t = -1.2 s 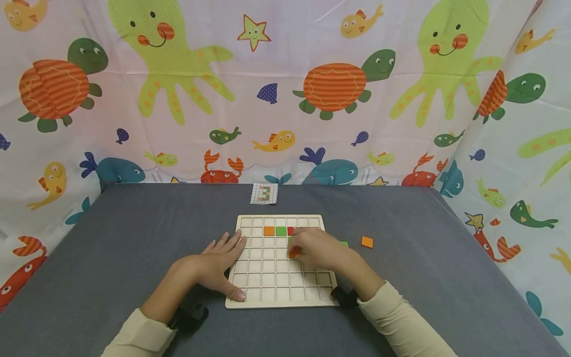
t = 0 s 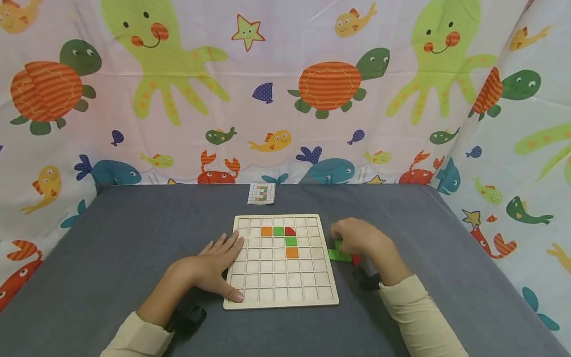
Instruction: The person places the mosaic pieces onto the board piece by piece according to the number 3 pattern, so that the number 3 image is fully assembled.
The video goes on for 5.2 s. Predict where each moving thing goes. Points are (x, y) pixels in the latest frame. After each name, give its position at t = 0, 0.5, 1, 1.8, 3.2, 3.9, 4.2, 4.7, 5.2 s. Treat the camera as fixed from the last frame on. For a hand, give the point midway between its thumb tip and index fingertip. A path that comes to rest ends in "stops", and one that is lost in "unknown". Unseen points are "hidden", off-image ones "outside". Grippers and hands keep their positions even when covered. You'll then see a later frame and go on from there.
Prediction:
green square tile: (339, 244) (336, 242) (334, 240) (315, 242) (280, 252) stops
right hand: (341, 244) (335, 241) (335, 239) (315, 245) (279, 255) (279, 255) (286, 250) (336, 257) (340, 253)

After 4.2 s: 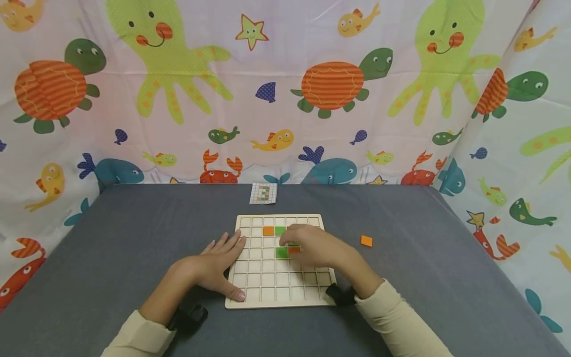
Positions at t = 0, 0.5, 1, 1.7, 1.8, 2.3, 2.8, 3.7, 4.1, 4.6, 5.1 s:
green square tile: hidden (336, 255) (336, 254) (336, 250) (335, 249) (330, 253) (322, 260) (302, 263) (297, 265) stops
right hand: (288, 249) (338, 257) (342, 253) (342, 251) (342, 250) (336, 254) (327, 261) (303, 265) (303, 265) (315, 255) (364, 259)

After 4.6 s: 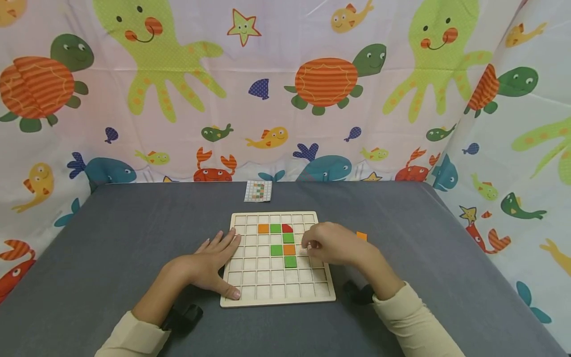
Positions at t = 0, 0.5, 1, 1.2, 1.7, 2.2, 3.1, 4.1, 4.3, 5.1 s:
red quarter-circle tile: (353, 256) (351, 253) (346, 245) (346, 244) (346, 244) (328, 258) (301, 273) (290, 274) stops
right hand: (310, 253) (359, 256) (349, 246) (349, 246) (350, 248) (332, 261) (303, 275) (291, 276) (293, 277) (344, 247)

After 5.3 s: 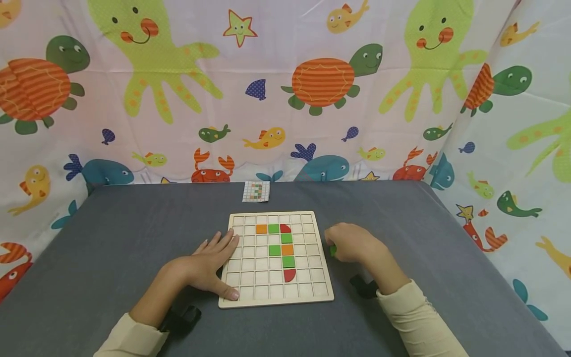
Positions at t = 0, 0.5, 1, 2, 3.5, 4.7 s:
green square tile: (334, 250) (327, 248) (308, 257) (279, 273) (276, 276) (276, 276)
orange square tile: (359, 236) (359, 236) (359, 236) (359, 236) hidden (335, 240)
right hand: (341, 247) (332, 250) (309, 260) (281, 276) (325, 247) (335, 241)

